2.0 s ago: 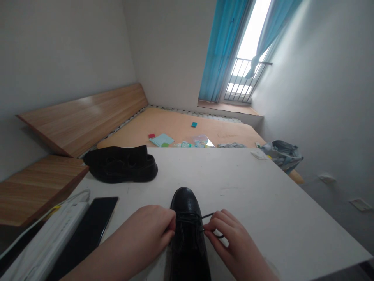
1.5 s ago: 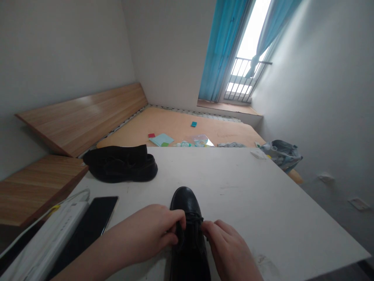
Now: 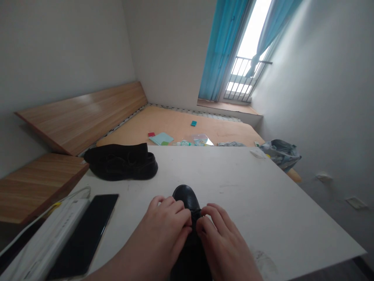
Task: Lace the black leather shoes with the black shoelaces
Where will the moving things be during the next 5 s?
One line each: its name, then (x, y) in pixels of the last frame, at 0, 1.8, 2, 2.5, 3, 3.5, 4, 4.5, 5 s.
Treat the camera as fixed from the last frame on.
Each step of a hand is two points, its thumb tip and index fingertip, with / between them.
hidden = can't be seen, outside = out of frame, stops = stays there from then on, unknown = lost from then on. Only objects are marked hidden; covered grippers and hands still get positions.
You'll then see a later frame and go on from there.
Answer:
black shoelace: (195, 216) hidden (207, 205) (199, 195) (192, 213) (199, 214) (191, 206) (203, 213) (199, 214)
left hand: (184, 225)/(189, 233) (182, 211)/(193, 213) (182, 209)/(194, 210) (202, 208)/(193, 224) (195, 200)/(202, 237) (198, 208)/(201, 246) (199, 221)/(203, 227) (191, 221)/(202, 220) (187, 224)/(184, 230)

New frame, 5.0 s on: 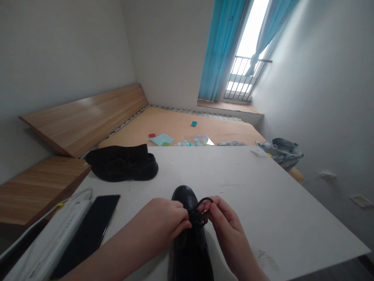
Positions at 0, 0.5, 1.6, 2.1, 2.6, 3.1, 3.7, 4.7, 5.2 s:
black shoelace: (199, 213) (187, 225) (191, 225) (192, 223) (191, 223) (196, 223) (193, 222) (190, 226) (189, 221)
left hand: (187, 223)/(184, 229) (151, 209)/(146, 214) (180, 221)/(171, 242) (178, 241)/(178, 254) (179, 234)/(183, 226) (193, 227)/(197, 230) (187, 225)/(189, 231) (164, 227)/(170, 226) (181, 237)/(187, 236)
right hand: (209, 202)/(203, 211) (219, 205)/(215, 207) (206, 224)/(209, 232) (206, 212)/(200, 202) (199, 215)/(201, 237) (187, 236)/(194, 237) (199, 226)/(199, 233) (216, 234)/(215, 240) (199, 241)/(190, 228)

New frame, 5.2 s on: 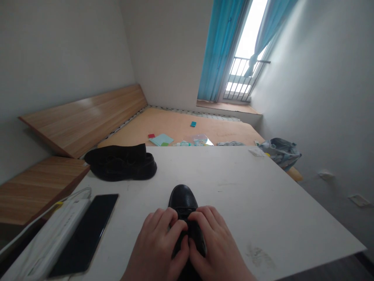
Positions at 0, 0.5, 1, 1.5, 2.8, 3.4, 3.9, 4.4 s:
black leather shoe: (186, 236) (186, 232) (186, 232) (186, 232) (190, 229) (188, 228) (186, 230) (188, 233)
left hand: (178, 234)/(184, 233) (171, 230)/(174, 235) (169, 233)/(166, 235) (167, 213)/(160, 237) (184, 223)/(185, 225) (177, 238)/(180, 225) (171, 246)/(184, 230) (183, 234)/(192, 232)
right hand: (196, 238)/(187, 226) (194, 228)/(189, 231) (204, 227)/(200, 218) (204, 224)/(203, 232) (195, 210)/(197, 217) (204, 230)/(197, 208) (198, 227)/(190, 223) (199, 229)/(188, 224)

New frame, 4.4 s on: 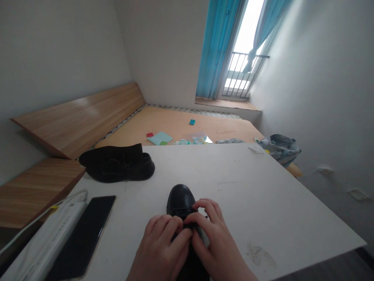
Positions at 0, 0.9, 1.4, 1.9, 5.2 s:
left hand: (181, 237)/(190, 234) (189, 240)/(194, 246) (183, 242)/(189, 245) (169, 248)/(177, 243) (149, 164)/(145, 159)

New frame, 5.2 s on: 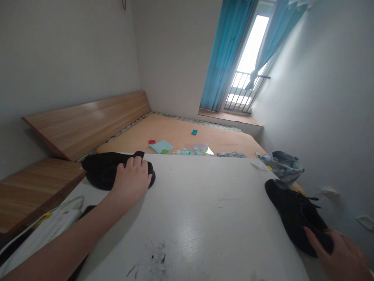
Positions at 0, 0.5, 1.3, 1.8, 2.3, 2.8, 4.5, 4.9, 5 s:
black leather shoe: (118, 175) (152, 189) (180, 235) (177, 232) (176, 231) (178, 233) (178, 243) (184, 249) (185, 250)
black insole: (111, 160) (154, 173) (181, 221) (179, 223) (181, 219) (183, 221) (219, 241) (204, 252) (200, 255)
black shoelace: hidden hidden hidden (185, 210) (247, 220) (243, 226) (251, 231) stops
left hand: (151, 174)/(147, 168) (161, 208)/(164, 207) (162, 243)/(176, 220) (183, 211)/(185, 221) (176, 208)/(174, 211) (171, 220)/(171, 224) (181, 223)/(183, 217) (183, 211)/(182, 217) (184, 212)/(184, 216)

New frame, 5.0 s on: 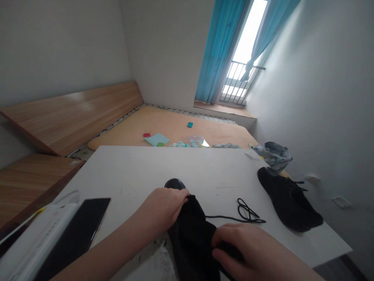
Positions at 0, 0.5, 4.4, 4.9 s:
black leather shoe: (187, 233) (181, 226) (184, 229) (183, 229)
left hand: (184, 200)/(183, 204) (183, 200)/(184, 203) (182, 213)/(187, 213) (184, 212)/(187, 214)
right hand: (219, 255)/(213, 262) (186, 223)/(179, 222) unknown

